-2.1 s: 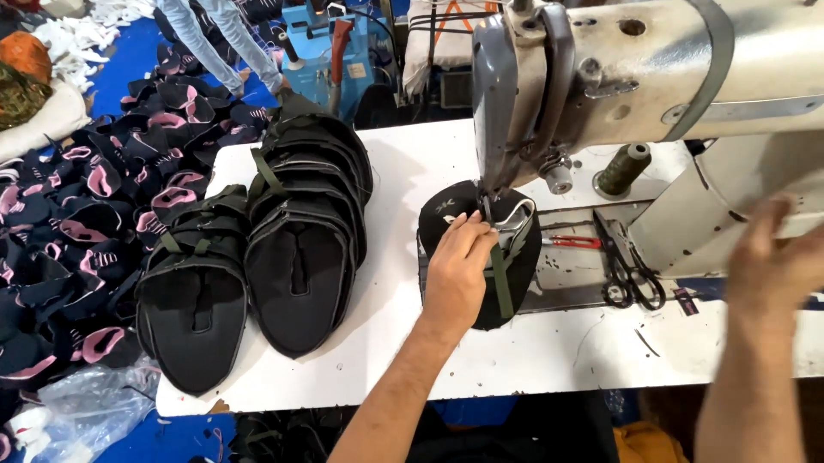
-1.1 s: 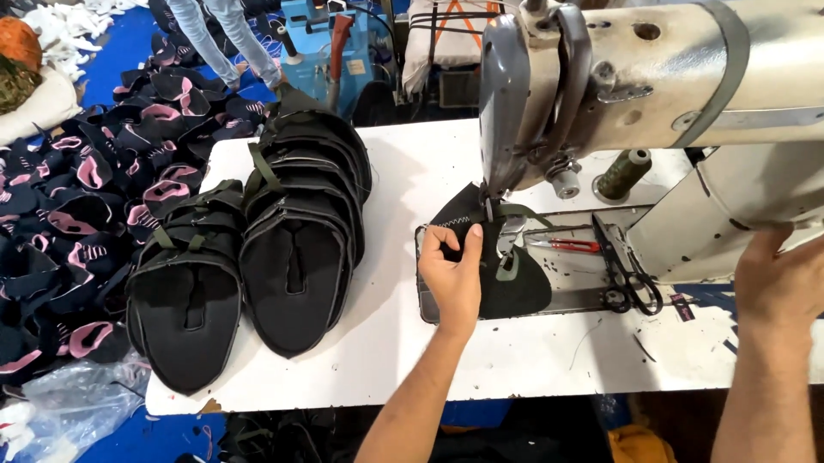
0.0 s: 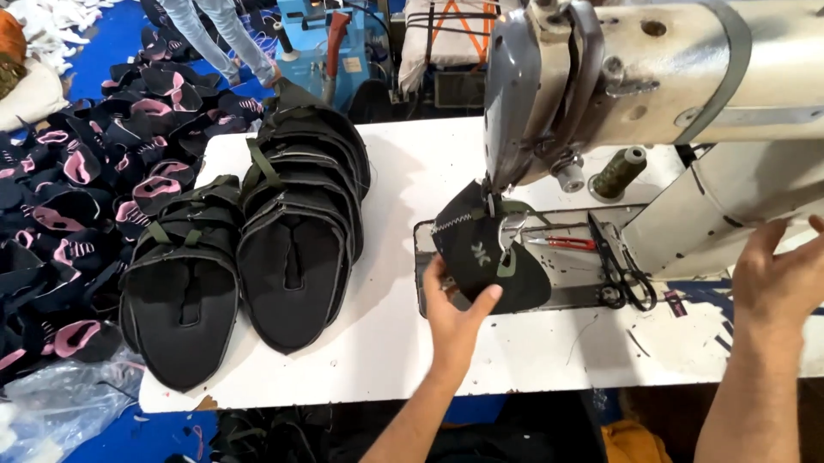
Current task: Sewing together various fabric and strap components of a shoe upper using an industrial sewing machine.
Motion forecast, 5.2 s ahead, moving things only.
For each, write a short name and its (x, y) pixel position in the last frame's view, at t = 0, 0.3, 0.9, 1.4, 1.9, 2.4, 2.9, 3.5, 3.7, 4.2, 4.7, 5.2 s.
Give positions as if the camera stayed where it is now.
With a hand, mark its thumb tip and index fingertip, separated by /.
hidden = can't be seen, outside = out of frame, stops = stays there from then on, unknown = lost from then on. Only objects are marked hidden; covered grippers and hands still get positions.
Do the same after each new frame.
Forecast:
black shoe upper with green strap: (489, 255) (485, 260) (505, 259) (499, 245) (496, 231) (489, 212) (481, 189) (454, 207) (455, 215) (456, 220) (461, 217) (460, 214)
left hand: (496, 289)/(450, 255) (491, 295)/(479, 270) (451, 263)/(436, 239) (472, 266)/(478, 253) (472, 269)/(486, 238) (476, 242)/(476, 221) (477, 228)/(477, 204) (488, 258)/(474, 227) (489, 277)/(476, 244) (390, 221)/(407, 206) (476, 230)/(471, 227) (481, 225)/(474, 224)
right hand: (774, 233)/(807, 223) (748, 244)/(807, 217) (756, 246)/(746, 240) (738, 245)/(778, 228) (527, 270)/(513, 234) (526, 245)/(510, 214) (539, 245)/(516, 198) (738, 218)/(806, 211) (750, 245)/(806, 215) (596, 268)/(587, 236) (489, 274)/(492, 282) (516, 229)/(531, 205)

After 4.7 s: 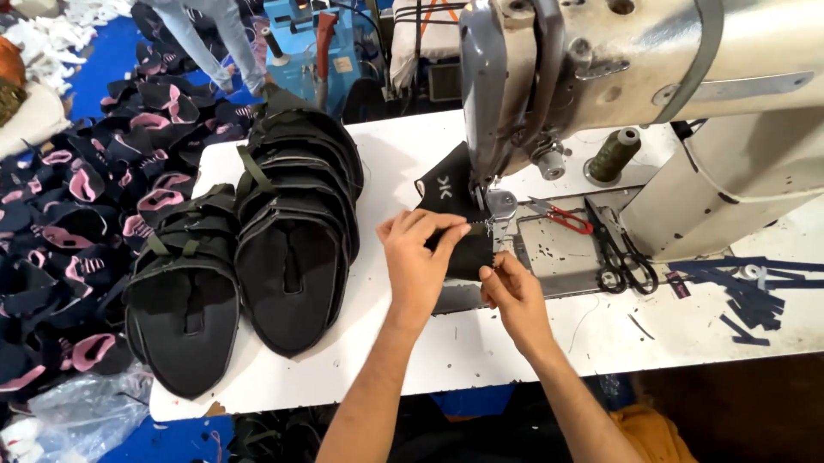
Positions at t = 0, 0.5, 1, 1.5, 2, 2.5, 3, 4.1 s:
black shoe upper with green strap: (453, 213) (451, 211) (453, 212) (454, 203) (453, 202) (451, 206) (451, 208) (484, 252)
left hand: (465, 226)/(460, 223) (470, 221)/(463, 220) (451, 217)/(435, 195) (449, 202)/(431, 183) (446, 204)/(428, 188) (445, 211)/(429, 193) (457, 154)/(451, 120) (475, 260)/(485, 249)
right hand: (484, 269)/(487, 277) (507, 223)/(522, 198) (487, 218)/(498, 181) (633, 175)/(652, 153) (781, 191)/(794, 178) (779, 212)/(811, 187) (503, 289)/(517, 255) (505, 219)/(516, 207)

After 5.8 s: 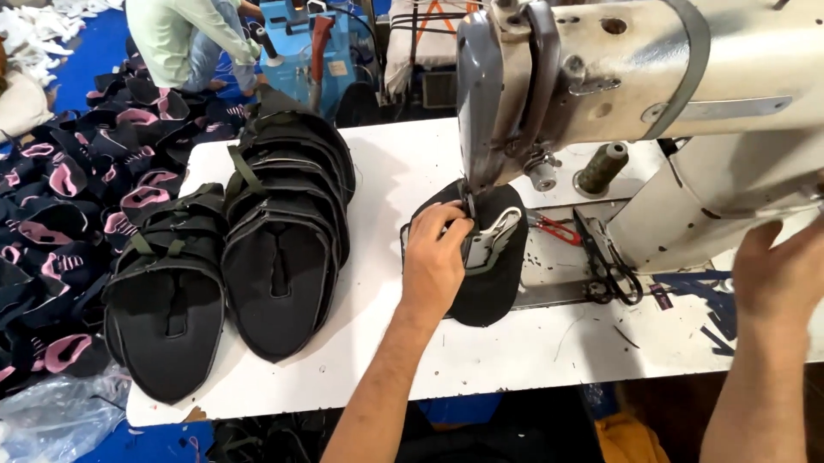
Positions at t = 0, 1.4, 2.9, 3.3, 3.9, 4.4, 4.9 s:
black shoe upper with green strap: (476, 251) (474, 247) (468, 229) (467, 218) (468, 197) (455, 189) (455, 189)
left hand: (460, 232)/(469, 223) (454, 212)/(449, 206) (456, 258)/(456, 261) (455, 249)/(457, 249) (455, 220)/(457, 225) (324, 300)/(266, 291) (274, 331)/(244, 319)
right hand: (771, 226)/(806, 190) (489, 202)/(482, 196) (496, 271)/(492, 247) (498, 252)/(488, 238) (755, 228)/(783, 212) (651, 302)/(645, 283) (528, 323)/(514, 314)

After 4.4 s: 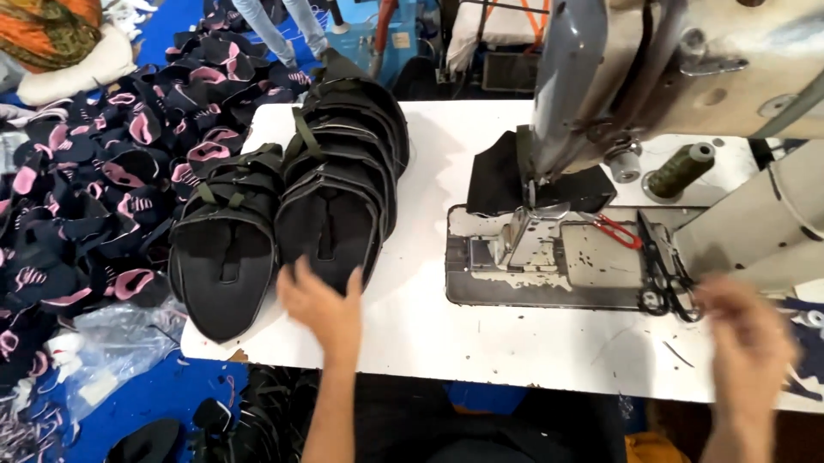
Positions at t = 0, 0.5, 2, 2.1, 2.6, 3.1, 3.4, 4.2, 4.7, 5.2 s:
black shoe upper with green strap: (528, 180) (528, 180) (528, 180) (528, 180) (528, 180) (528, 180) (528, 180) (522, 130) (511, 127) (491, 90)
black shoe upper with green strap: (327, 238) (319, 258) (543, 392) (544, 330) (548, 268) (541, 243) (539, 236) (521, 241) stops
red thread snips: (615, 231) (615, 231) (615, 231) (615, 231) (615, 231) hidden hidden (644, 207) hidden hidden
left hand: (362, 273)/(309, 258) (311, 298)/(284, 282) (535, 389)/(529, 355) (538, 324)/(524, 292) (531, 249)/(519, 229) (523, 201)/(512, 197) (515, 181)/(510, 174) (521, 153)/(502, 103) (524, 145)/(497, 107) (474, 99)/(435, 79)
right hand: (718, 317)/(714, 295) (573, 322)/(558, 311) (568, 363)/(561, 329) (558, 308)/(566, 291) (560, 251)/(566, 241) (571, 207)/(579, 197) (590, 184)/(591, 174) (645, 213)/(641, 207) (586, 166)/(575, 146) (585, 176)/(601, 168)

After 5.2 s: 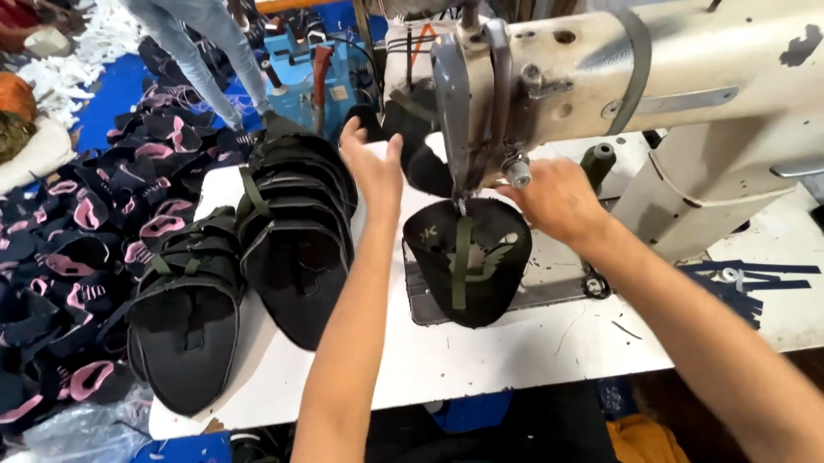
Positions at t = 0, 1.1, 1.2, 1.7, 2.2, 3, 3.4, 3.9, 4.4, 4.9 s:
left hand: (404, 143)/(368, 131) (445, 259)/(452, 253) (448, 256)/(455, 249) (439, 249)/(451, 237) (453, 252)/(461, 241) (444, 242)/(454, 233) (434, 203)/(441, 194) (453, 232)/(424, 251) (444, 226)/(420, 251) (442, 231)/(419, 238)
right hand: (508, 196)/(520, 187) (478, 218)/(484, 208) (478, 211)/(486, 204) (477, 234)/(478, 207) (477, 224)/(480, 207) (722, 197)/(719, 180) (725, 214)/(728, 198) (743, 219)/(750, 209) (739, 230)/(749, 213) (717, 227)/(750, 202)

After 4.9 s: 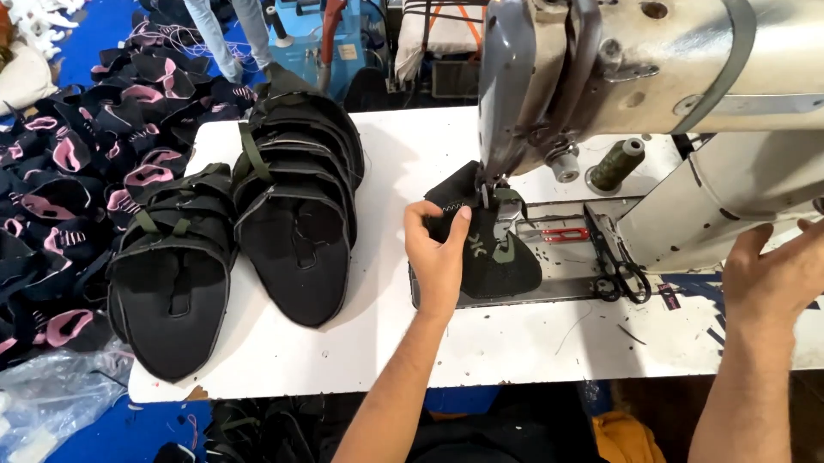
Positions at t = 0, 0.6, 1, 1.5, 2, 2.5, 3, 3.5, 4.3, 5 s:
black shoe upper with green strap: (482, 239) (489, 242) (491, 239) (491, 232) (489, 216) (485, 189) (447, 193) (454, 216) (460, 214) (458, 211)
left hand: (464, 213)/(438, 219) (494, 285)/(493, 269) (425, 220)/(426, 190) (468, 253)/(478, 233) (466, 238)/(472, 225) (466, 211)/(467, 200) (479, 249)/(468, 217) (489, 275)/(475, 248) (472, 230)/(475, 203) (463, 217)/(461, 216)
right hand: (763, 228)/(809, 203) (769, 237)/(797, 220) (767, 234)/(800, 213) (634, 239)/(659, 200) (512, 251)/(500, 218) (525, 251)/(501, 211) (754, 213)/(778, 179) (739, 243)/(793, 207) (486, 265)/(487, 281) (492, 264)/(489, 275)

